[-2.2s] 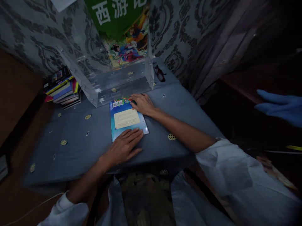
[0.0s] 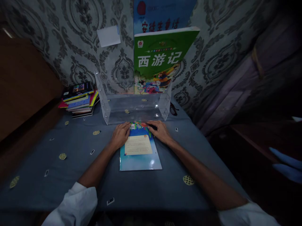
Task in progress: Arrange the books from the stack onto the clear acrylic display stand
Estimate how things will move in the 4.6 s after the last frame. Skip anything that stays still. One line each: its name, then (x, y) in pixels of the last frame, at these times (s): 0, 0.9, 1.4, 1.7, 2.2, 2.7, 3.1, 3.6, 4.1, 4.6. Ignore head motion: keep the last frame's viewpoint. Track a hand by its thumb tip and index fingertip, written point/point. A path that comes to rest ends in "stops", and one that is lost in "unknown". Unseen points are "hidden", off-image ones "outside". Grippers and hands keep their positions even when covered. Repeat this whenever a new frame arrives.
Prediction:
left hand: (129, 129)/(133, 125) (143, 127)/(150, 123) (143, 129)/(150, 125) (145, 138)/(153, 134) (155, 166)/(163, 161) (141, 147)/(147, 141) (130, 136)/(128, 127) (130, 136)/(127, 127) (129, 136)/(127, 127) (131, 141)/(127, 131)
right hand: (148, 127)/(145, 123) (152, 124)/(147, 118) (151, 124)/(146, 118) (150, 124)/(146, 118) (150, 124)/(146, 119) (150, 126)/(146, 121) (133, 134)/(127, 128) (139, 130)/(139, 123) (139, 144)/(141, 132) (140, 153)/(141, 139)

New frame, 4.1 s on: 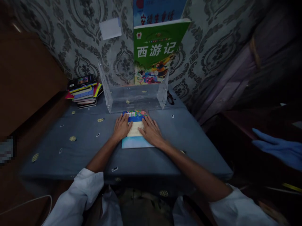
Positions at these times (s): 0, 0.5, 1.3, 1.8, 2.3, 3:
blue picture book with orange carp cover: (137, 128) (137, 129) (137, 130) (142, 148) (145, 161) (142, 114)
left hand: (131, 122)/(128, 115) (132, 126)/(128, 118) (133, 135)/(131, 126) (135, 153)/(133, 140) (133, 170)/(135, 157) (130, 123)/(127, 113)
right hand: (139, 128)/(141, 119) (140, 135)/(141, 125) (141, 138)/(141, 126) (146, 167)/(145, 148) (162, 179)/(150, 171) (154, 122)/(152, 120)

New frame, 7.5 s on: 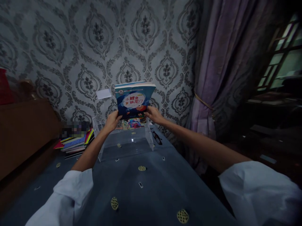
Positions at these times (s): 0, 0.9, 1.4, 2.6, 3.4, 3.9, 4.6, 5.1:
blue picture book with orange carp cover: (134, 102) (134, 113) (133, 112) (133, 113) (125, 115) (125, 114) (118, 117) (118, 117)
left hand: (121, 116)/(123, 113) (122, 115)/(121, 114) (121, 116)/(121, 116) (122, 115)/(120, 108) (122, 112)/(121, 109) (122, 114)/(120, 108) (94, 142)/(99, 139) (75, 142)/(78, 139)
right hand: (145, 113)/(142, 111) (147, 109)/(145, 109) (146, 110)/(144, 108) (142, 107)/(141, 103) unknown

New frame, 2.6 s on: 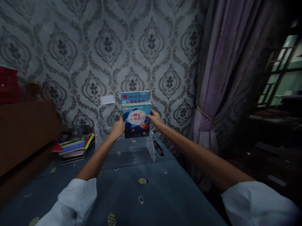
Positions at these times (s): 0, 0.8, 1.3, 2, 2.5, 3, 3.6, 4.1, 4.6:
black book with colorful picture panels: (74, 135) (74, 135) (74, 135) (74, 135) (74, 135) (74, 134) (73, 136) (71, 146) (70, 182)
left hand: (124, 122)/(123, 114) (125, 119)/(124, 115) (124, 120)/(123, 115) (94, 148)/(99, 145) (73, 146)/(77, 143) (84, 135)/(81, 132) (82, 139)/(81, 134) (67, 161)/(75, 152) (66, 169)/(63, 165)

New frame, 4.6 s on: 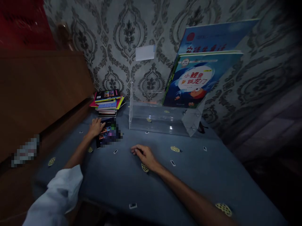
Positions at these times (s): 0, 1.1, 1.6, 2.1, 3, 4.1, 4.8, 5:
black book with colorful picture panels: (107, 132) (127, 157) (144, 163) (166, 164) (174, 161) (176, 159) stops
left hand: (104, 123)/(101, 119) (127, 142)/(123, 134) (143, 146)/(138, 136) (162, 146)/(155, 136) (159, 145)/(157, 138) (172, 143)/(176, 138) (176, 143)/(181, 140) (176, 144)/(181, 142)
right hand: (135, 149)/(130, 149) (144, 153)/(139, 150) (155, 154)/(152, 147) (170, 149)/(166, 144) (176, 148)/(170, 144) (186, 141)/(186, 131) (185, 140)/(185, 129) (184, 141)/(180, 131)

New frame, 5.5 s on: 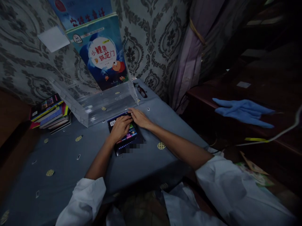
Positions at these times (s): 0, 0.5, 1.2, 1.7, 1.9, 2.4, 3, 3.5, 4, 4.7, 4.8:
left hand: (129, 123)/(135, 120) (133, 135)/(142, 132) (131, 136)/(138, 131) (110, 126)/(112, 121) (110, 129)/(112, 124) (111, 147)/(116, 141) (117, 161)/(124, 153) (134, 153)/(139, 147) (143, 148)/(147, 143) (115, 128)/(113, 122) (115, 128)/(113, 121)
right hand: (131, 113)/(126, 110) (131, 113)/(127, 109) (129, 118)/(125, 114) (129, 119)/(124, 115) (129, 119)/(125, 115) (129, 119)/(125, 115) (129, 119)/(126, 114) (129, 119)/(125, 115) (129, 118)/(125, 114) (121, 125)/(113, 122) (115, 129)/(107, 124)

